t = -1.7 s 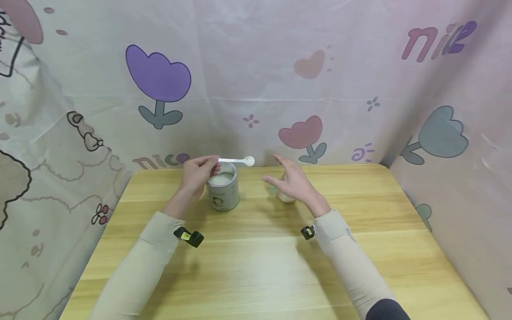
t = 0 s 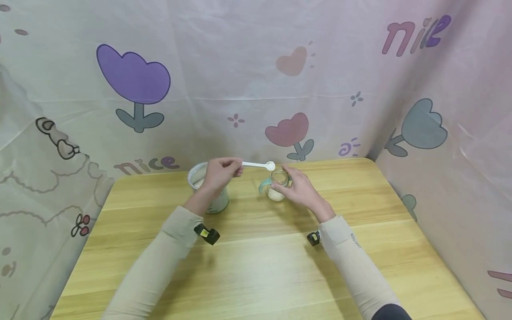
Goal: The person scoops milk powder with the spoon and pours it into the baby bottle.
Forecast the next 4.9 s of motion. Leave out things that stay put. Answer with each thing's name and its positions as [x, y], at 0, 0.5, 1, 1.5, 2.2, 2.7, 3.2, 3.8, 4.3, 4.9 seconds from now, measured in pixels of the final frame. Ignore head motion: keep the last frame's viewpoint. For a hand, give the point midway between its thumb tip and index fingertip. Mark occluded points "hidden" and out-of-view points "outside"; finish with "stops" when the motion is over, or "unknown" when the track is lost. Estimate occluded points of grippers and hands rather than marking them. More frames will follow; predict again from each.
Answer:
white plastic measuring spoon: [259, 165] [263, 166] [265, 169] [268, 169] [269, 171] [269, 172] [269, 173] [265, 168] [254, 163] [232, 159]
left hand: [236, 161] [242, 163] [245, 164] [249, 167] [251, 170] [251, 172] [250, 174] [245, 169] [232, 164] [208, 160]

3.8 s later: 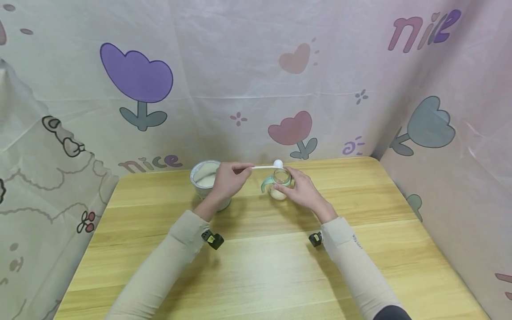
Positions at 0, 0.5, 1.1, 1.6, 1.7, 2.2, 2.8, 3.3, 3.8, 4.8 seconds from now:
white plastic measuring spoon: [267, 167] [256, 162] [234, 158] [222, 160] [221, 160] [209, 167] [197, 174] [197, 176] [200, 176] [205, 183]
left hand: [247, 168] [234, 163] [211, 159] [198, 160] [196, 160] [182, 165] [170, 173] [173, 173] [180, 172] [192, 178]
right hand: [274, 176] [275, 174] [267, 169] [253, 167] [249, 167] [233, 170] [219, 175] [213, 177] unknown

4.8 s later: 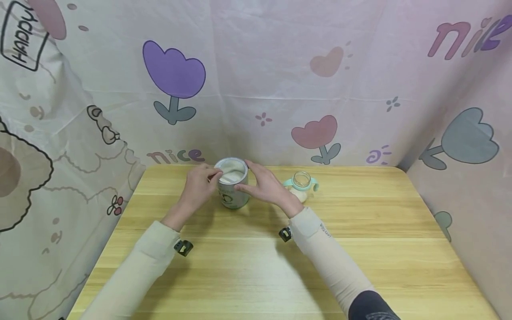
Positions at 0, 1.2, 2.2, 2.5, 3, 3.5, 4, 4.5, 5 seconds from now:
white plastic measuring spoon: [227, 180] [227, 179] [228, 181] [227, 180] [225, 179] [223, 176] [221, 174] [222, 170] [224, 163]
left hand: [216, 173] [216, 174] [219, 178] [217, 177] [213, 171] [204, 167] [200, 167] [197, 163] [199, 156]

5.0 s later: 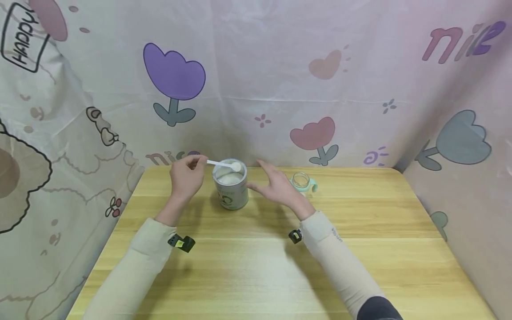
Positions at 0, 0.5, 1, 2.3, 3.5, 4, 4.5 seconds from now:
white plastic measuring spoon: [224, 164] [239, 162] [256, 163] [286, 169] [293, 174] stops
left hand: [199, 157] [216, 154] [234, 154] [267, 160] [275, 165] [277, 170] [276, 170]
right hand: [247, 171] [265, 168] [280, 169] [293, 178] stops

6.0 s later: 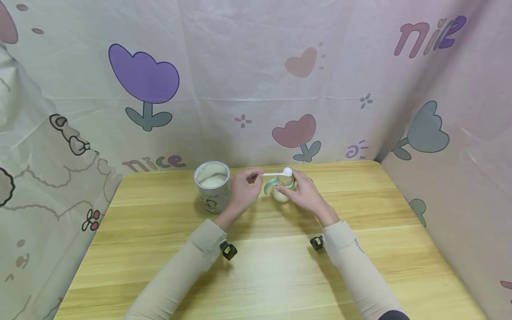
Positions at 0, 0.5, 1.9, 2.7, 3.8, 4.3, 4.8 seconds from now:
white plastic measuring spoon: [277, 174] [274, 171] [225, 159] [210, 166] [209, 178] [206, 181] hidden
left hand: [257, 175] [254, 170] [200, 154] [183, 163] [186, 172] [187, 173] unknown

